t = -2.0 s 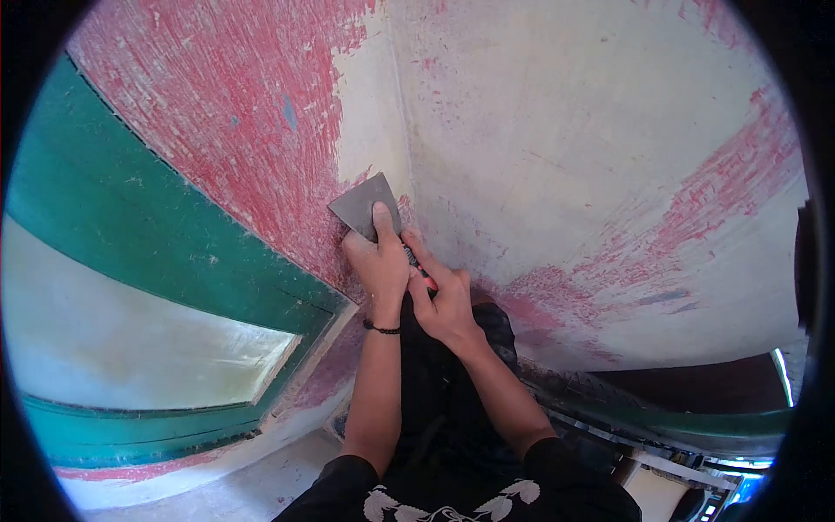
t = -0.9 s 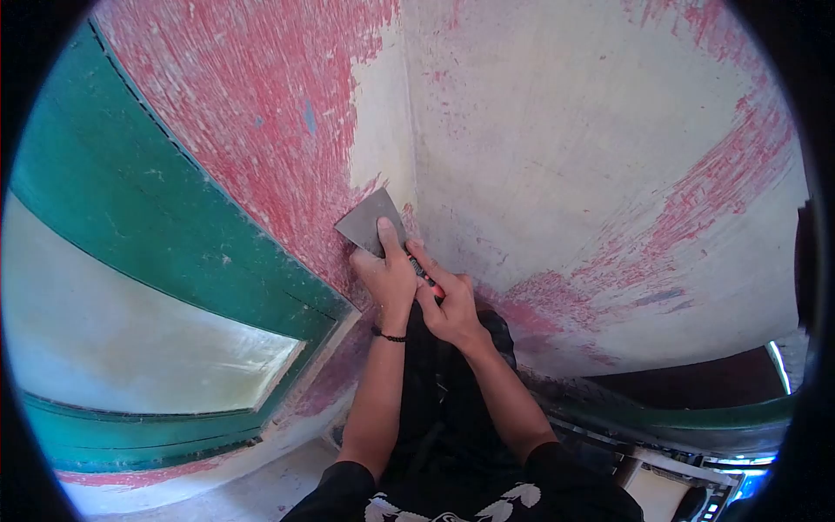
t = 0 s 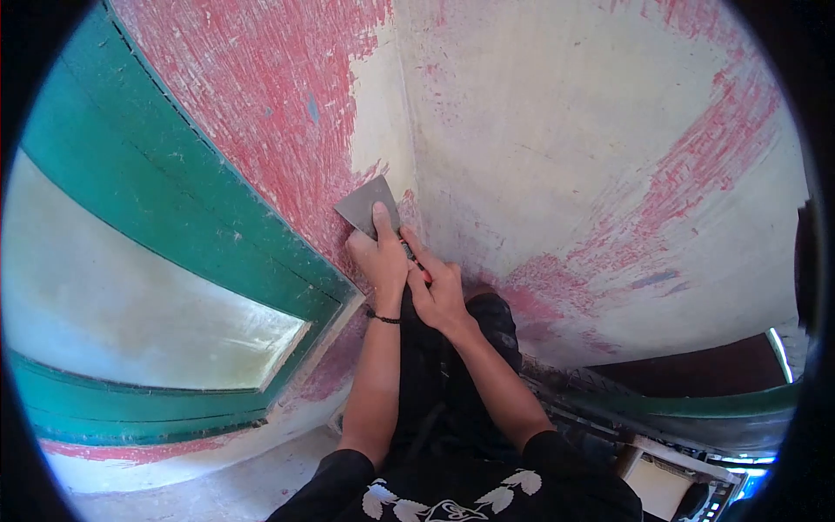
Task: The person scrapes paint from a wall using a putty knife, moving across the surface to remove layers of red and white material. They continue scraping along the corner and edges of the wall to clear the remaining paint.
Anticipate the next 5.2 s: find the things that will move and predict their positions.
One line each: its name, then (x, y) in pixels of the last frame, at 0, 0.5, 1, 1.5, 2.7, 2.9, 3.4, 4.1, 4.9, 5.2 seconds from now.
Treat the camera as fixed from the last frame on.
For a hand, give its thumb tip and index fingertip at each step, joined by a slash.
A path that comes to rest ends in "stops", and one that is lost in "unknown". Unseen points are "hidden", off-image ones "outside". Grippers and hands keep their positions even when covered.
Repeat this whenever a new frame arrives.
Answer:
putty knife with red and black handle: (385, 227) (395, 161) (377, 216) (379, 213) (386, 217) (386, 205) (380, 227) (375, 226) (394, 195) (385, 216)
left hand: (381, 203)/(386, 216) (399, 142)/(398, 167) (377, 196)/(386, 217) (379, 193)/(388, 212) (383, 193)/(385, 208) (384, 180)/(385, 194) (377, 207)/(384, 222) (372, 202)/(381, 223) (388, 171)/(393, 185) (377, 191)/(381, 198)
right hand: (414, 267)/(409, 230) (421, 220)/(423, 183) (409, 261)/(406, 224) (409, 259)/(407, 225) (413, 258)/(412, 223) (413, 245)/(412, 211) (404, 267)/(403, 231) (405, 263)/(402, 229) (421, 229)/(420, 195) (411, 251)/(409, 214)

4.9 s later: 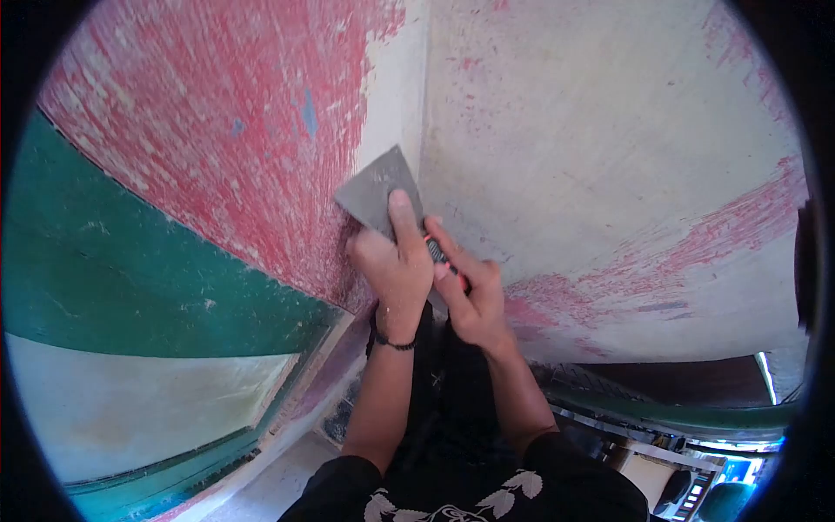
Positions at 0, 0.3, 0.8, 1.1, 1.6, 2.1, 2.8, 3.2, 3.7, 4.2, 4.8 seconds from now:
putty knife with red and black handle: (406, 222) (395, 250) (394, 229) (394, 216) (415, 204) outside (427, 2) outside outside (426, 1) (426, 22)
left hand: (400, 193)/(400, 205) (387, 221)/(386, 223) (394, 186)/(390, 198) (385, 196)/(394, 209) (397, 188)/(407, 196) outside/(437, 4) outside outside outside outside outside
right hand: (440, 266)/(438, 222) (427, 293)/(425, 247) (427, 276)/(426, 230) (430, 270)/(426, 221) (480, 263)/(471, 197) (647, 27)/(593, 3) (455, 5)/(458, 109) outside/(483, 55) outside/(456, 106) outside/(464, 109) (441, 17)/(458, 119)

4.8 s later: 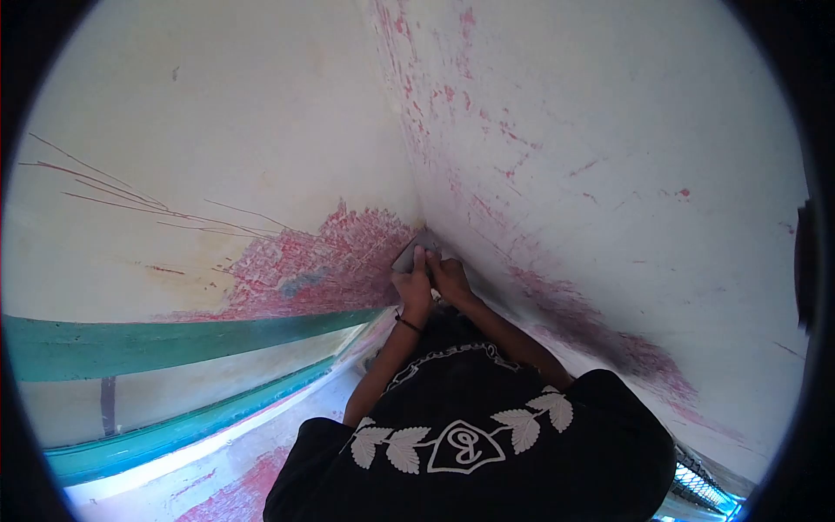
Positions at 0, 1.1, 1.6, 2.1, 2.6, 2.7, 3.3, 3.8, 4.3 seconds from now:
putty knife with red and black handle: (421, 257) (419, 255) (417, 253) (417, 256) (416, 252) (416, 254) (419, 257) (416, 254) (431, 298)
left hand: (420, 248)/(421, 247) (416, 243)/(421, 246) (417, 242)/(419, 244) (419, 243)/(422, 245) (415, 243)/(415, 246) (420, 246)/(421, 249) (415, 245)/(419, 246) (418, 245)/(419, 244) (412, 276)/(430, 274)
right hand: (428, 252)/(431, 279) (427, 247)/(429, 275) (424, 247)/(428, 275) (425, 249)/(427, 278) (422, 246)/(426, 271) (421, 249)/(427, 275) (424, 249)/(429, 276) (421, 246)/(429, 271) (435, 313)/(428, 302)

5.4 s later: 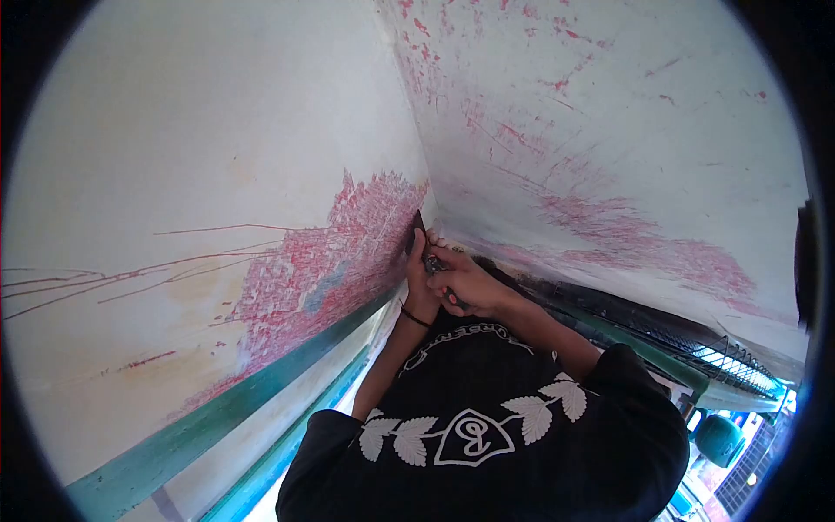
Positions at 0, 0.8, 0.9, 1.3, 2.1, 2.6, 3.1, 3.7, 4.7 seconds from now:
putty knife with red and black handle: (428, 254) (436, 252) (440, 256) (444, 246) (443, 232) (446, 245) (432, 261) (432, 255) (433, 253)
left hand: (418, 230)/(430, 237) (422, 224)/(433, 232) (424, 224)/(433, 233) (430, 216)/(439, 227) (437, 208)/(444, 218) (434, 220)/(443, 222) (417, 239)/(427, 242) (417, 232)/(429, 238) (423, 240)/(434, 240)
right hand: (433, 283)/(419, 257) (441, 273)/(427, 259) (443, 274)/(430, 261) (452, 263)/(444, 256) (450, 243)/(442, 236) (454, 257)/(438, 247) (437, 276)/(425, 265) (438, 272)/(429, 263) (437, 264)/(428, 255)

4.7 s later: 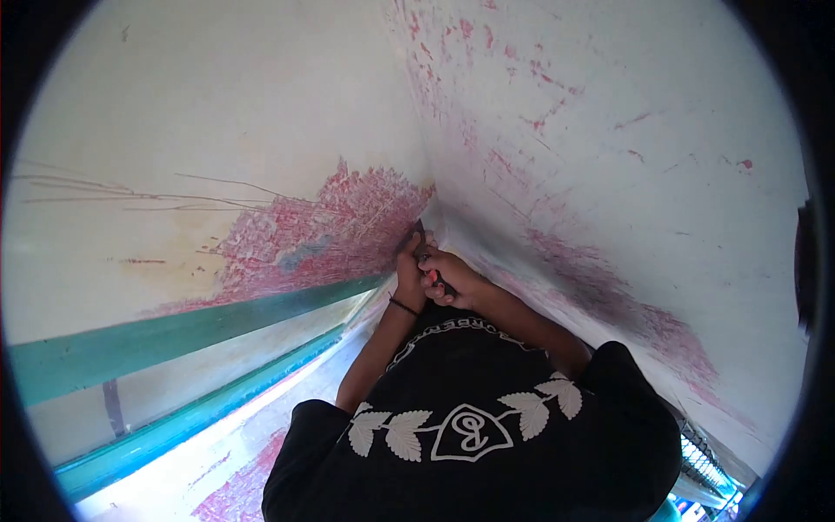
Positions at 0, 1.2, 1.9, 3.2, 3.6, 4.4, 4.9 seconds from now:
right hand: (421, 264)/(416, 254) (429, 266)/(430, 261) (425, 253)/(427, 252) (420, 248)/(425, 248) (419, 251)/(422, 250) stops

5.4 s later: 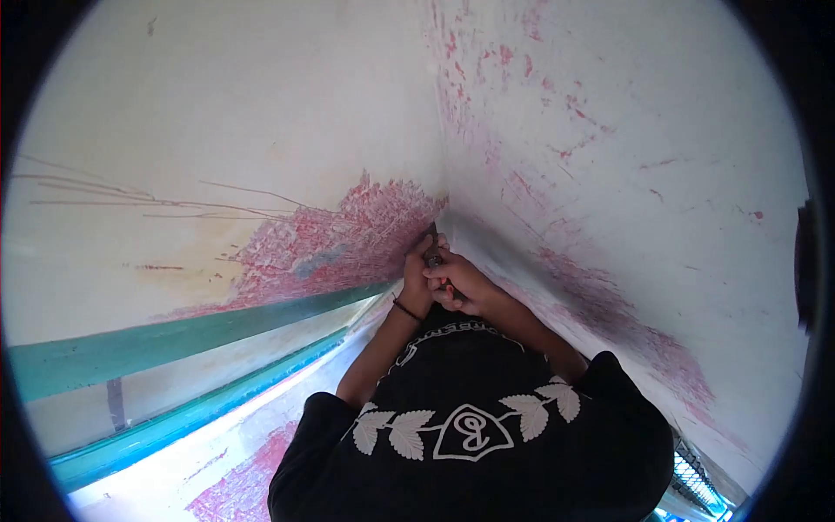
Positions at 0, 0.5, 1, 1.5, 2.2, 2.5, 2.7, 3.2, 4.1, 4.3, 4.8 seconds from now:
putty knife with red and black handle: (434, 257) (436, 254) (441, 245) (444, 241) (453, 241) (454, 240) (453, 241) (448, 251) (437, 235) stops
left hand: (430, 235)/(437, 239) (433, 237)/(440, 241) (441, 233)/(447, 233) (447, 230)/(454, 230) (446, 221)/(455, 225) (447, 217)/(457, 222) (446, 214)/(456, 221) (446, 232)/(454, 233) (446, 228)/(447, 230) stops
right hand: (426, 272)/(428, 264) (429, 269)/(432, 263) (433, 257)/(435, 251) (437, 246)/(448, 254) (446, 247)/(450, 243) (449, 251)/(454, 246) (447, 250)/(451, 247) (443, 262)/(444, 255) (447, 267)/(452, 235) (445, 261)/(449, 229) (447, 267)/(453, 235)

